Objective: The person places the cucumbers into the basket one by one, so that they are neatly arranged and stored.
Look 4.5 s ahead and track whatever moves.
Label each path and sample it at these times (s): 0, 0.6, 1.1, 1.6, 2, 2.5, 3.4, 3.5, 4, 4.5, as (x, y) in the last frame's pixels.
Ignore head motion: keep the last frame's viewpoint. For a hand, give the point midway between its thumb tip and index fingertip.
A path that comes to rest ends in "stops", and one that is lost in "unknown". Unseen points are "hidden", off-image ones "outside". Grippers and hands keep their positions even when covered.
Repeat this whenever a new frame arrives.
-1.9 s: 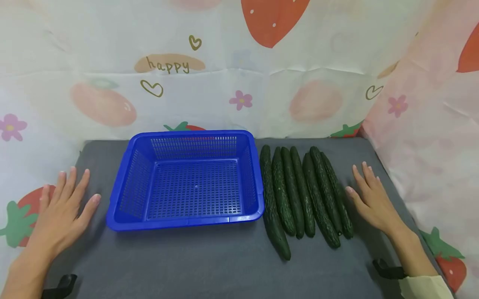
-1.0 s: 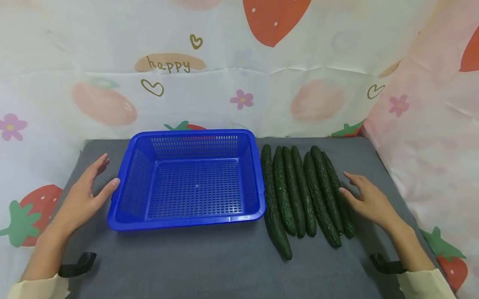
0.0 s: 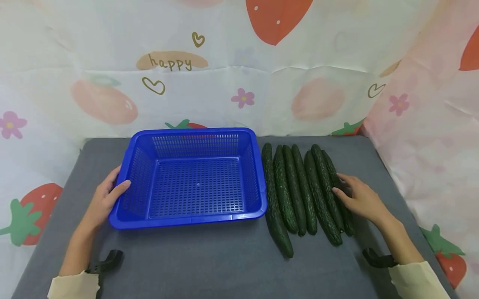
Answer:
slender dark green cucumber: (338, 191) (339, 191) (339, 191) (341, 192) (340, 191) (341, 189) (325, 175) (323, 174) (308, 175) (286, 169)
right hand: (326, 180) (328, 183) (329, 185) (331, 185) (330, 186) (331, 185) (315, 174) (313, 173) (300, 175) (280, 171)

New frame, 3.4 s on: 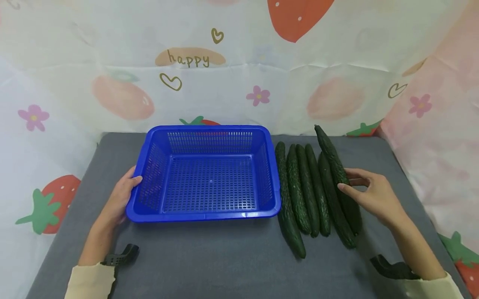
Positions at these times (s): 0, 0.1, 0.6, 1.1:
slender dark green cucumber: (341, 176) (339, 175) (323, 176) (301, 169)
right hand: (331, 175) (328, 174) (314, 175) (294, 171)

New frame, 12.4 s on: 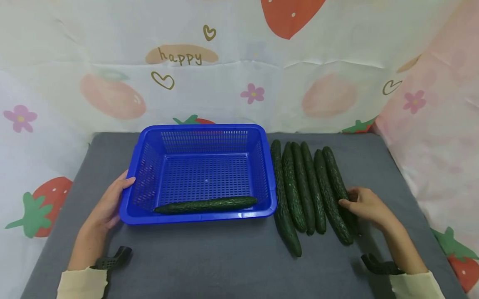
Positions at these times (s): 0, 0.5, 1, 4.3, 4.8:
curved dark green cucumber: (341, 191) (339, 190) (340, 188) (203, 161) (197, 167)
right hand: (333, 192) (328, 182) (330, 179) (209, 163) (203, 168)

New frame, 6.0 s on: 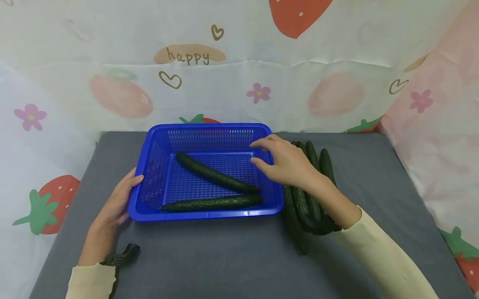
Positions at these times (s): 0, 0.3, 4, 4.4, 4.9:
thick dark green cucumber: (330, 179) (330, 179) (335, 197) stops
right hand: (248, 155) (258, 156) (324, 189) stops

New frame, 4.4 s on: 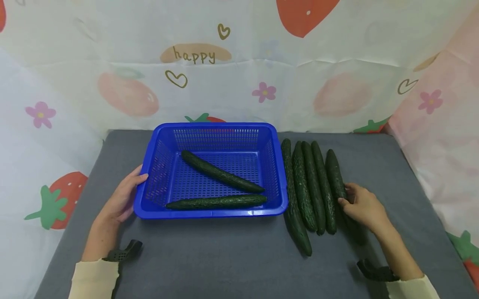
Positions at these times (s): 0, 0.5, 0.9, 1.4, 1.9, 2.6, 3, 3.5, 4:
thick dark green cucumber: (341, 198) (339, 196) (347, 191) (348, 191) (345, 181) (314, 166) (296, 160) (271, 152) (241, 153)
right hand: (331, 189) (329, 189) (334, 188) (336, 188) (334, 179) (310, 171) (297, 168) (277, 161) (251, 160)

